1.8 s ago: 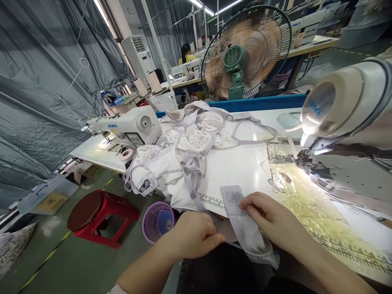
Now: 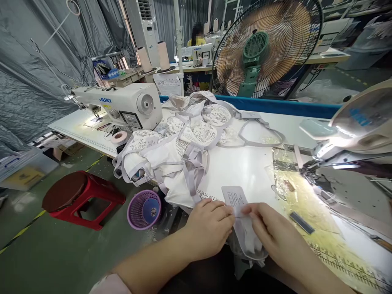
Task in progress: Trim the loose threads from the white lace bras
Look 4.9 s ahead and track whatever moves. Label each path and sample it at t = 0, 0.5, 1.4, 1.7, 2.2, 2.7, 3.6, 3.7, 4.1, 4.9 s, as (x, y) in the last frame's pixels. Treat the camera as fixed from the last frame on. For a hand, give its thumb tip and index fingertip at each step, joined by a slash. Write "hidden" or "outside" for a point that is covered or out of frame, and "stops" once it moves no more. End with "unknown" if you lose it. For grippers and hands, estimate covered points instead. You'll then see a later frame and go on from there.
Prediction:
white lace bra with lavender trim: (246, 234) (245, 233) (265, 280) (268, 286) (276, 293) outside (275, 274) (279, 277) (275, 276) (277, 285)
left hand: (232, 230)/(236, 219) (229, 227)/(232, 222) (264, 239)/(259, 240) (271, 252)/(266, 251) (281, 262)/(277, 262) (280, 261)/(277, 264) (269, 235)/(266, 238) (277, 245)/(274, 248) (279, 281)/(276, 254) (264, 270)/(272, 284)
right hand: (251, 214)/(248, 219) (307, 202)/(323, 218) (283, 249)/(268, 238) (299, 284)/(291, 282) outside outside unknown

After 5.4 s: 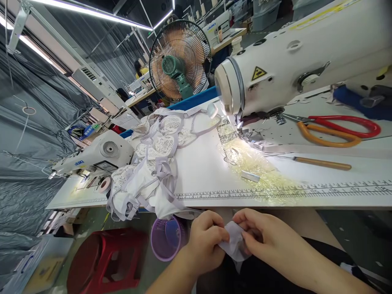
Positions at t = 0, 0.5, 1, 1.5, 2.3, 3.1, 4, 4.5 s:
white lace bra with lavender trim: (236, 244) (238, 243) (239, 243) (234, 245) (237, 252) (239, 247) (227, 237) (206, 217)
left hand: (222, 236)/(228, 244) (225, 235)/(229, 242) (227, 236)/(228, 243) (226, 237)/(218, 245) (227, 252)/(231, 253) (248, 258)/(239, 233) (208, 196)/(211, 198) (176, 178)/(175, 167)
right hand: (244, 234)/(236, 233) (248, 231)/(237, 229) (262, 222)/(268, 235) (269, 224)/(276, 243) (238, 234)/(240, 248) (244, 243)/(269, 263) (229, 216)/(231, 220) (206, 185)/(208, 185)

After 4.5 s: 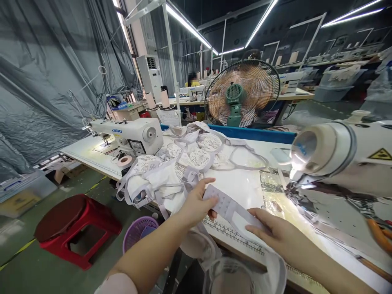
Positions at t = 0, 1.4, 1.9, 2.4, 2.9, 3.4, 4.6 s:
white lace bra with lavender trim: (236, 253) (245, 277) (251, 277) (248, 262) (235, 252) (245, 255) (260, 255)
small gray razor blade: hidden hidden (253, 220) (268, 197) (252, 229) (250, 208) (295, 247)
left hand: (222, 196)/(215, 183) (231, 247)/(240, 236) (238, 248)/(243, 240) (248, 233)/(253, 225) (232, 233)/(235, 223) (231, 235)/(236, 228) (249, 219)/(253, 222)

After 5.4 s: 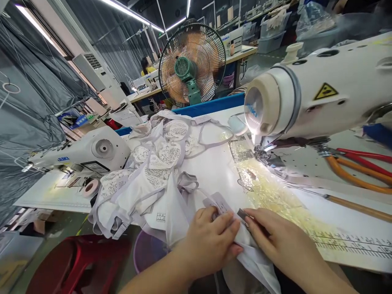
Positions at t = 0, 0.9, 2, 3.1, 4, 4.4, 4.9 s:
left hand: (242, 251)/(239, 222) (247, 249)/(241, 224) (246, 245)/(241, 223) stops
right hand: (247, 219)/(239, 216) (247, 217)/(239, 216) (248, 215)/(239, 219) (247, 212)/(239, 220) (249, 215)/(244, 226) stops

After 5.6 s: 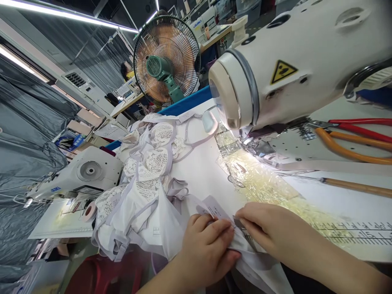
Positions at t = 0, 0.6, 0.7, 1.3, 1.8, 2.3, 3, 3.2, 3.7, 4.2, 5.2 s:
white lace bra with lavender trim: (246, 256) (245, 260) (246, 261) (247, 262) (249, 262) (249, 263) (250, 266) (250, 278) (251, 279) outside outside
small gray razor blade: (239, 223) (238, 223) (238, 223) (239, 227) (239, 226) (239, 228) (242, 226) (255, 214) (261, 233) (274, 293) (269, 282)
left hand: (240, 254)/(236, 231) (239, 258)/(234, 232) (239, 259)/(234, 233) (239, 255)/(235, 231) (239, 255)/(236, 231) (239, 254)/(236, 231) (239, 257)/(236, 234) (229, 241)/(231, 234) (230, 239)/(225, 232) outside outside
right hand: (242, 218)/(241, 231) (243, 221)/(235, 221) (242, 220)/(234, 221) (242, 226)/(253, 242) (244, 224)/(240, 229) (244, 224)/(244, 235) (246, 222)/(239, 223) (259, 221)/(246, 205) (267, 249)/(258, 244) outside outside

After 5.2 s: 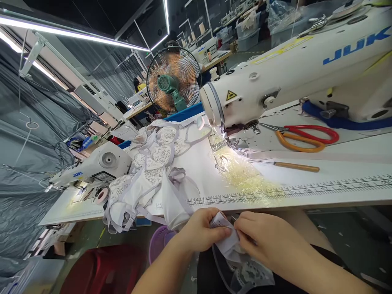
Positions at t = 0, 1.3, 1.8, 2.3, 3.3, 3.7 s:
white lace bra with lavender trim: (236, 252) (235, 242) (233, 242) (236, 249) (236, 237) (238, 238)
small gray razor blade: (233, 220) hidden (233, 213) (232, 213) (235, 209) (235, 208)
left hand: (232, 233)/(225, 228) (220, 216)/(214, 199) (226, 223)/(232, 220) (226, 219)/(229, 227) (223, 208)/(226, 212) (226, 210)/(230, 214)
right hand: (240, 228)/(245, 243) (239, 221)/(242, 233) (237, 219)/(236, 230) (237, 221)/(241, 234) (237, 211)/(241, 225) (238, 211)/(248, 226)

